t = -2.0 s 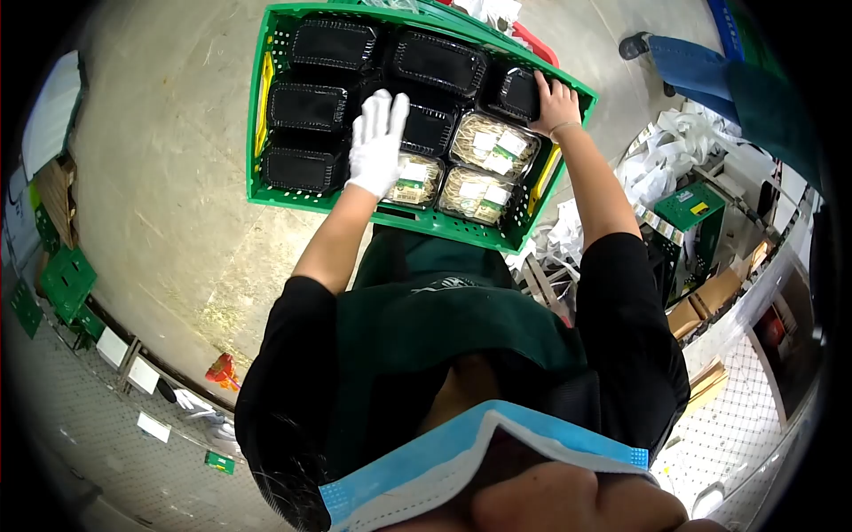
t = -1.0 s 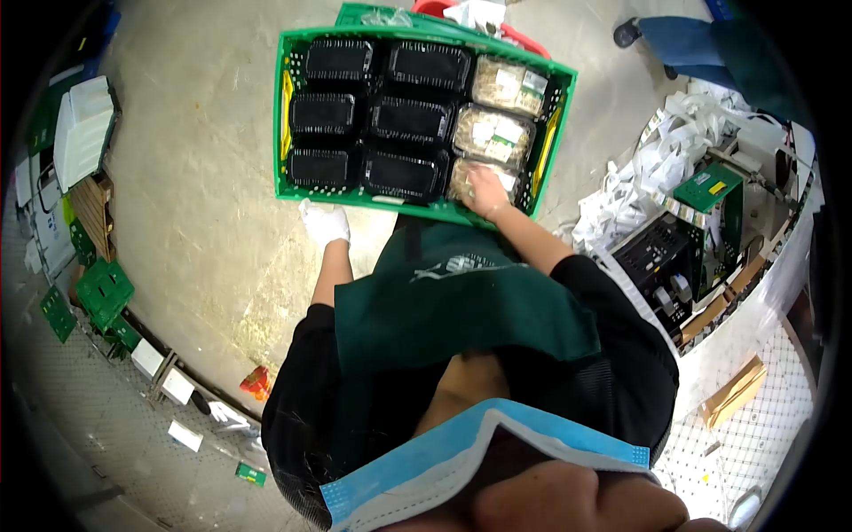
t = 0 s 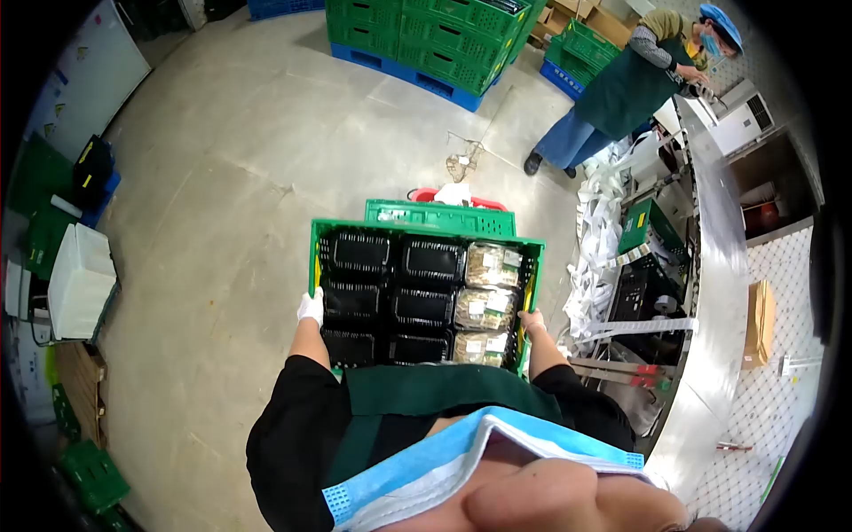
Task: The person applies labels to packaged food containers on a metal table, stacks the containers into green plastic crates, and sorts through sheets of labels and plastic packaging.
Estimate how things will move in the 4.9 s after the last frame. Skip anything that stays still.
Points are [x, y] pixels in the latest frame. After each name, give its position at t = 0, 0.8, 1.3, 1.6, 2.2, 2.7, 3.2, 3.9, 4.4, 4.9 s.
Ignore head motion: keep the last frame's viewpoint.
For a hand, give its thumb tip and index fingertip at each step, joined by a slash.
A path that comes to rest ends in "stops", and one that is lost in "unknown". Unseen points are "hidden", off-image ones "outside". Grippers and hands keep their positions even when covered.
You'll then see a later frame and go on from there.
green plastic crate of food containers: [425, 301] [255, 271] [257, 199] [291, 131] [371, 68] outside outside outside stops
left hand: [319, 287]/[315, 296] [174, 286]/[179, 295] [178, 222]/[183, 233] [206, 159]/[206, 169] [314, 34]/[310, 41] outside outside outside stops
right hand: [518, 314]/[527, 313] [346, 262]/[362, 256] [336, 179]/[348, 176] [364, 125]/[374, 127] [434, 95]/[437, 104] [506, 19]/[503, 22] outside outside stops

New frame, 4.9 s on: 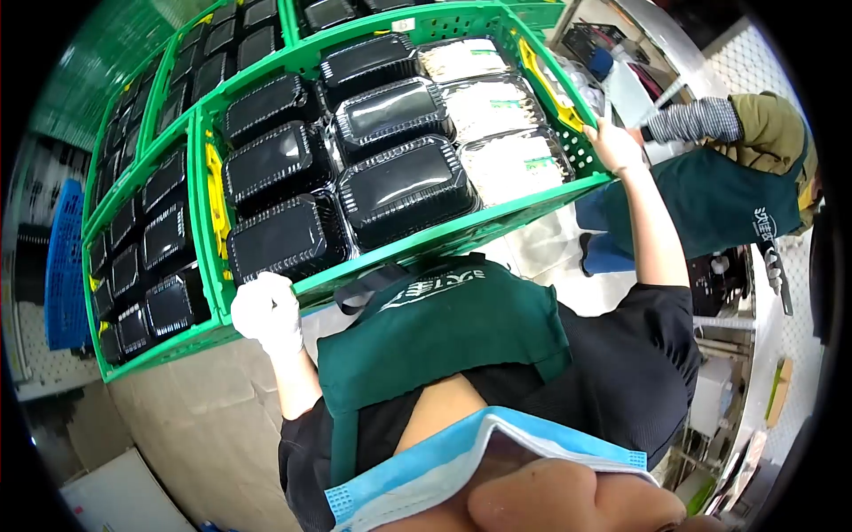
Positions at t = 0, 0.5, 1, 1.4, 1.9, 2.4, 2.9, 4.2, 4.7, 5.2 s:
green plastic crate of food containers: [393, 146] [390, 156] [451, 165] [451, 165] [451, 165] [451, 165] hidden hidden hidden hidden
left hand: [263, 274]/[281, 289] [272, 277]/[276, 299] [442, 350]/[438, 326] [486, 412]/[495, 388] [477, 460]/[486, 444] [520, 482]/[519, 471] [604, 502]/[603, 494] [695, 467]/[692, 465] [722, 460]/[721, 458] [735, 451]/[733, 449]
right hand: [584, 125]/[597, 117] [590, 136]/[599, 143] [534, 382]/[531, 386] [490, 437]/[490, 436] [461, 490]/[460, 488] outside outside [659, 515]/[657, 515] [740, 475]/[741, 476] [757, 456]/[757, 457]

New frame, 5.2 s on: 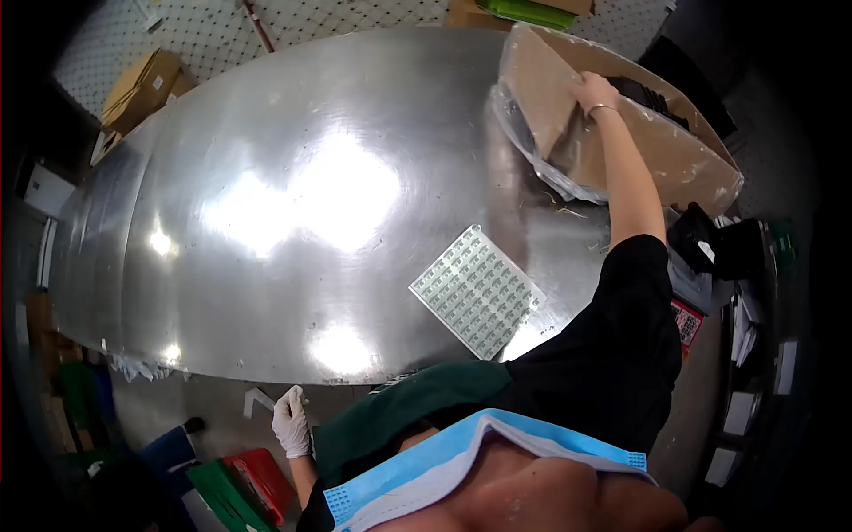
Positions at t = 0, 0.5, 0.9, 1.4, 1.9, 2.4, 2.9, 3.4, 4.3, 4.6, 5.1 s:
plastic-lined cardboard box: [615, 122] [446, 142] [378, 151] [366, 96] [403, 53] stops
sheet of green labels: [477, 293] [477, 293] [477, 293] [477, 293] [461, 306] [466, 328] [493, 284] [472, 303] [457, 309] [403, 379] [305, 479]
red digital scale: [688, 295] [688, 295] [688, 295] [688, 295] [688, 295] [688, 295] [674, 279] [633, 180] [593, 127] stops
black tray with white cloth: [695, 239] [695, 239] [695, 239] [695, 239] [695, 239] [695, 239] [705, 248] [657, 143] [604, 96] [604, 96] hidden
left hand: [295, 391]/[297, 389] [354, 288]/[350, 254] [308, 236]/[293, 214] [316, 203]/[302, 176] [427, 311]/[424, 276] [434, 335]/[438, 326] [475, 303]/[471, 295] [455, 328]/[450, 318] [448, 337]/[447, 331] [394, 414]/[392, 402] [308, 503]/[304, 495]
right hand: [570, 84]/[579, 82] [238, 185]/[246, 173] [429, 179]/[427, 139] [398, 101]/[409, 71] [501, 307]/[510, 293] [599, 354]/[616, 336] [705, 322]/[694, 328] [666, 215]/[667, 225] [626, 282]/[621, 271] [580, 343]/[578, 336] [334, 437]/[331, 424]

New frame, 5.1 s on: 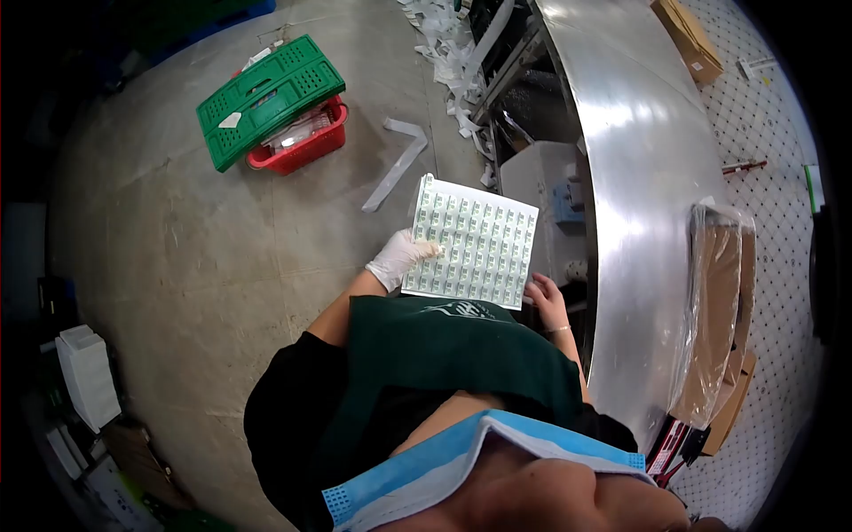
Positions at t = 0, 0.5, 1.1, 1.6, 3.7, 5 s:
sheet of green labels: [471, 243] [421, 25] outside outside outside outside
left hand: [440, 248]/[445, 239] [371, 26]/[378, 33] outside outside outside outside
right hand: [532, 286]/[533, 277] [448, 12]/[444, 16] outside outside outside outside

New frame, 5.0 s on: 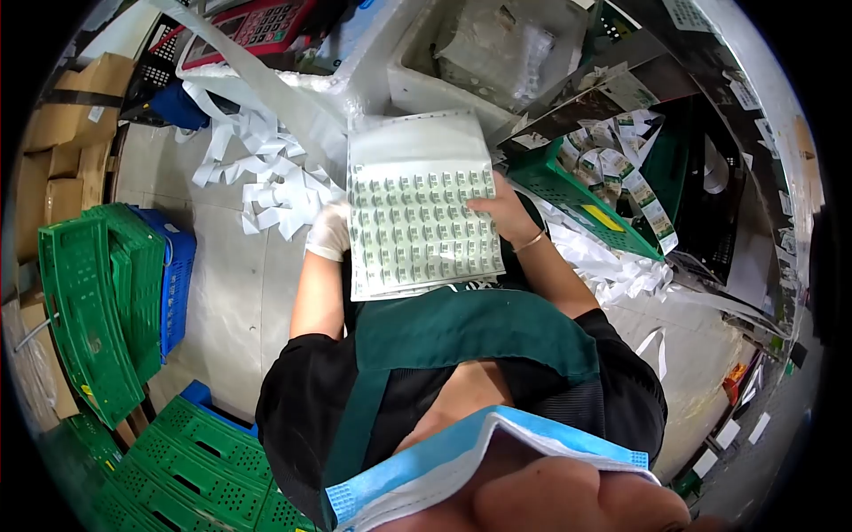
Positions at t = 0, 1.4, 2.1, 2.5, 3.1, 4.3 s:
sheet of green labels: [423, 206] [578, 239] [584, 235] [578, 236] [579, 240] [670, 293]
plastic bag of round white stickers: [495, 51] [362, 85] [320, 120] [288, 47] hidden hidden
left hand: [363, 207]/[384, 184] [245, 104]/[252, 85] [221, 137]/[231, 119] [176, 54]/[193, 41] [483, 76]/[481, 66] [461, 47]/[466, 34]
right hand: [472, 202]/[465, 172] [616, 270]/[620, 256] [620, 265]/[621, 250] [620, 264]/[621, 250] [616, 266]/[617, 251] [695, 305]/[692, 286]

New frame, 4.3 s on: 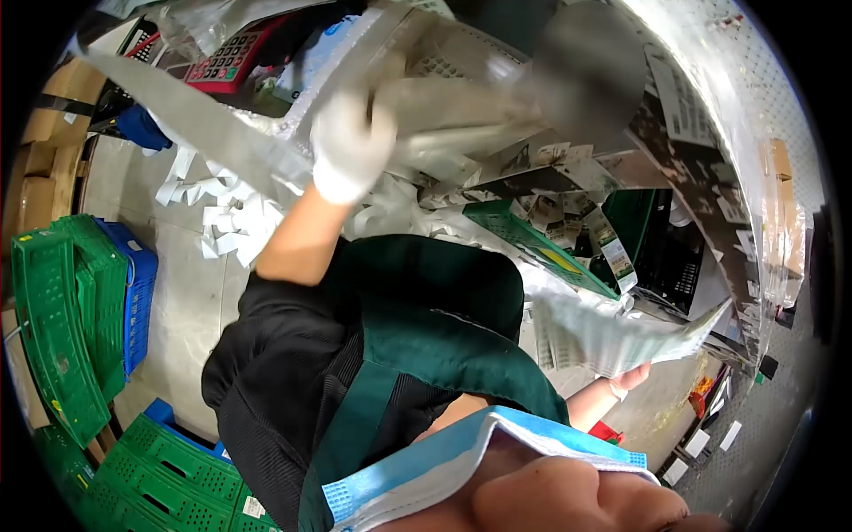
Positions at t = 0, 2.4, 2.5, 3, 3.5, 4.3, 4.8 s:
sheet of green labels: [623, 335] [674, 353] [674, 332] [660, 411] [660, 351] [561, 272] [537, 260]
right hand: [649, 347]/[646, 328] [706, 399]/[717, 363] [725, 389]/[735, 354] [769, 361]/[769, 314] unknown

